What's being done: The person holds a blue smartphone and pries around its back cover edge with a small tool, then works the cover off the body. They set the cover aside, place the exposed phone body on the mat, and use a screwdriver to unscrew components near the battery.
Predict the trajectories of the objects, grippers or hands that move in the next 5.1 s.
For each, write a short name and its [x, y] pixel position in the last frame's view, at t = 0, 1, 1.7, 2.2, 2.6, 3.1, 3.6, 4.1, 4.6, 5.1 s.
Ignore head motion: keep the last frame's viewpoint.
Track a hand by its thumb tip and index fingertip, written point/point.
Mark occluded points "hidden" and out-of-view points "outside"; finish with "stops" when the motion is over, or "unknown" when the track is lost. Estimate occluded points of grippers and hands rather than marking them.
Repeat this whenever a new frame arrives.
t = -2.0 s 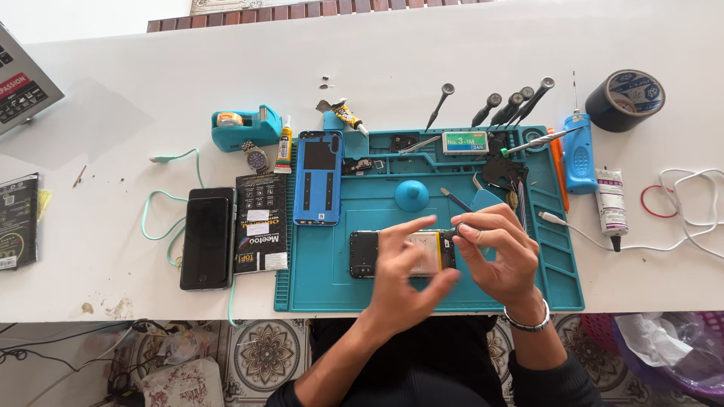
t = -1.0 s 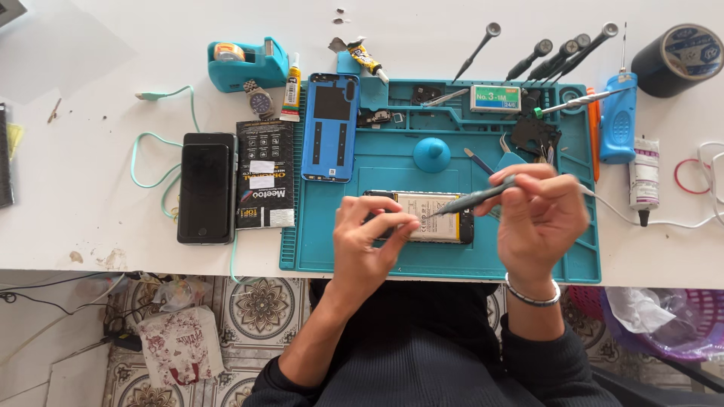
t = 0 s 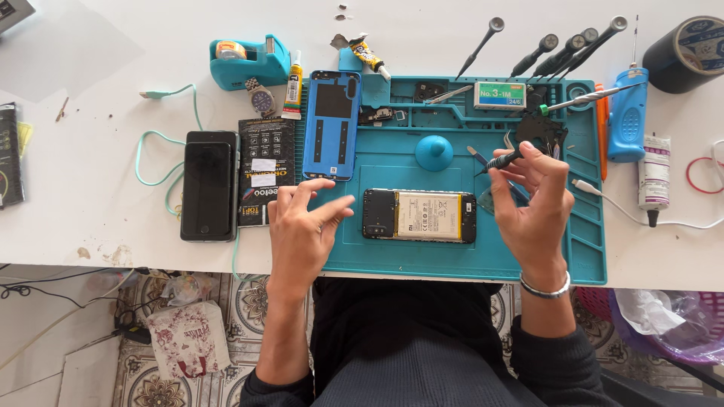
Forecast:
dark grey precision screwdriver: [503, 161] [487, 208] [488, 201] [498, 202] [495, 201] [493, 201] [492, 201] [490, 202] [483, 198] [475, 192]
left hand: [349, 212]/[351, 197] [463, 236]/[453, 199] [499, 252]/[476, 183] [496, 242]/[480, 214] [493, 236]/[479, 206] [492, 243]/[477, 192] [492, 246]/[486, 190] [492, 241]/[476, 200] [486, 230]/[483, 176] [473, 228]/[467, 176]
right hand: [495, 170]/[525, 149] [470, 211]/[504, 202] [478, 215]/[511, 197] [504, 201]/[517, 200] [506, 196]/[518, 197] [505, 198]/[520, 193] [496, 198]/[514, 191] [498, 194]/[510, 188] [490, 193]/[501, 185] [481, 192]/[493, 184]

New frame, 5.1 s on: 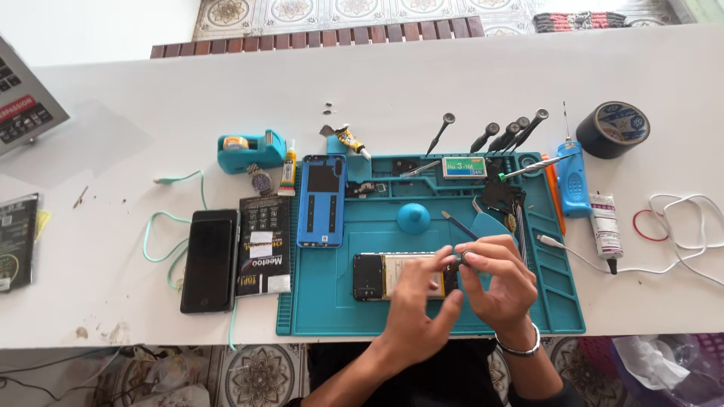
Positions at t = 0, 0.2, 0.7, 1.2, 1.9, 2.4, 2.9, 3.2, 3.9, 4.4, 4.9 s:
dark grey precision screwdriver: [456, 259] [453, 269] [472, 264] [466, 264] [470, 276] [465, 276] [462, 276] [455, 286] [464, 283] [456, 289] [466, 283]
left hand: [459, 293]/[447, 244] [452, 295]/[444, 266] [441, 302]/[426, 275] [411, 290]/[407, 283] [360, 281]/[354, 263] [435, 288]/[431, 267] [450, 287]/[444, 258] [452, 291]/[446, 260] [443, 287]/[442, 290] [451, 298]/[441, 272] [451, 295]/[440, 293]
right hand: [461, 258]/[470, 251] [457, 265]/[466, 260] [489, 258]/[506, 254] [500, 255]/[514, 252] [466, 283]/[489, 263] [453, 283]/[479, 271] [450, 284]/[472, 269] [451, 303]/[463, 285] [464, 290]/[477, 281] [459, 295]/[468, 292] [464, 292]/[473, 269]

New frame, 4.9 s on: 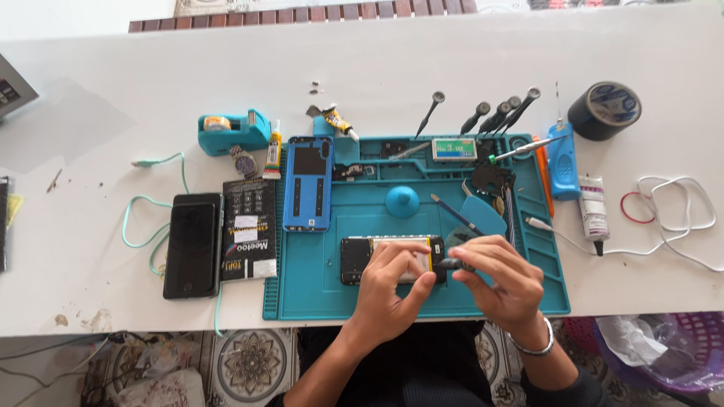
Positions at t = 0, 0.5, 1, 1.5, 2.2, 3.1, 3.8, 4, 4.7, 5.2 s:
dark grey precision screwdriver: [450, 263] [457, 264] [534, 287] [576, 383] [493, 222] [491, 260] [475, 269] [471, 273] [467, 272] [459, 275]
left hand: [436, 275]/[425, 274] [438, 278]/[436, 266] [400, 272]/[401, 267] [338, 241]/[334, 235] [290, 268]/[285, 247] [322, 269]/[320, 260] [362, 268]/[354, 254] [369, 270]/[363, 257] [450, 284]/[439, 247] [450, 282]/[447, 258]
right hand: [448, 272]/[458, 249] [468, 259]/[480, 240] [545, 291]/[535, 282] outside [484, 211]/[483, 196] [481, 258]/[480, 253] [458, 268]/[460, 268] [450, 272]/[457, 268] [458, 271]/[469, 252] [462, 281]/[468, 266]

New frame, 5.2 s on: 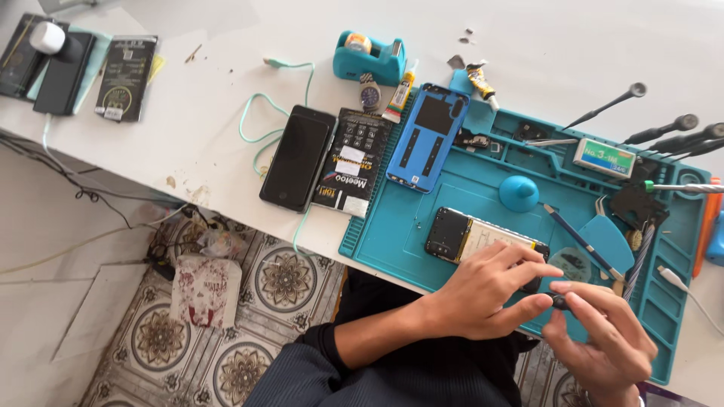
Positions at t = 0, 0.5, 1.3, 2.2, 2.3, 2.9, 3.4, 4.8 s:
dark grey precision screwdriver: [553, 300] [555, 304] [551, 292] [557, 298] [556, 299] [557, 305] hidden [539, 314]
left hand: [546, 304]/[550, 277] [538, 314]/[535, 292] [488, 293]/[492, 263] [488, 299]/[490, 269] [488, 300]/[490, 269] [491, 307]/[497, 273] [517, 303]/[543, 284] [525, 339]/[525, 292]
right hand: [553, 306]/[571, 295] [553, 306]/[578, 295] [572, 306]/[597, 286] [563, 295]/[587, 291] [563, 295]/[587, 291] [542, 299]/[581, 306] [522, 308]/[530, 293] [517, 329]/[555, 316]

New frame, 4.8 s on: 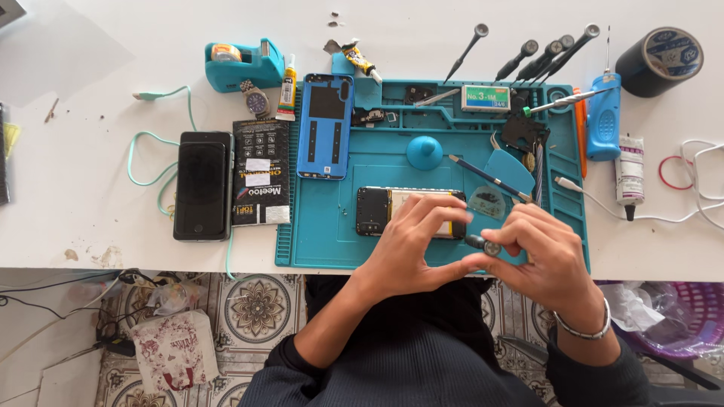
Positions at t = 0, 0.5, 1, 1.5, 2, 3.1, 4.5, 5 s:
dark grey precision screwdriver: [481, 243] [485, 234] [505, 203] [502, 187] [498, 192] [490, 202] [488, 198] [486, 195]
left hand: [476, 271]/[463, 229] [445, 250]/[436, 225] [362, 210]/[360, 202] [349, 202]/[346, 192] [350, 202]/[343, 190] [349, 200]/[342, 189] [489, 241]/[474, 195] [490, 239]/[466, 222]
right hand: [468, 264]/[494, 240] [496, 250]/[521, 225] [506, 198]/[530, 189] [488, 195]/[520, 162] [486, 199]/[517, 175] [472, 204]/[496, 191] [496, 195]/[501, 182] [494, 193]/[499, 180]

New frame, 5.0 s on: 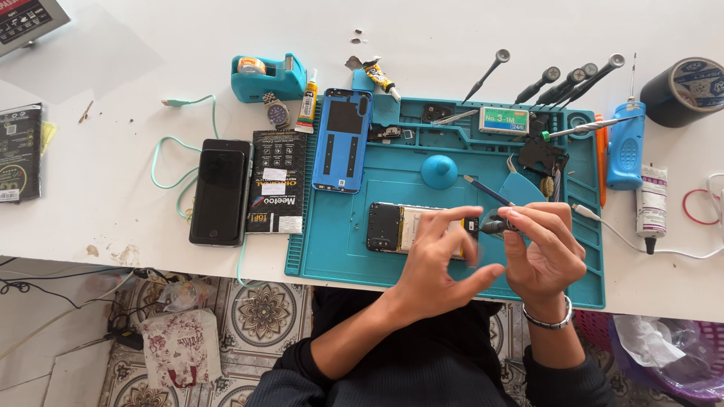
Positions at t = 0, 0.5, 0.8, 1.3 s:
dark grey precision screwdriver: [496, 226] [512, 227] [529, 229] [501, 223]
left hand: [497, 272]/[473, 253] [486, 256]/[474, 226] [482, 256]/[479, 248] [366, 217]/[362, 205]
right hand: [504, 225]/[510, 211] [541, 219]/[549, 200] [569, 215]/[574, 198] [489, 227]/[510, 202]

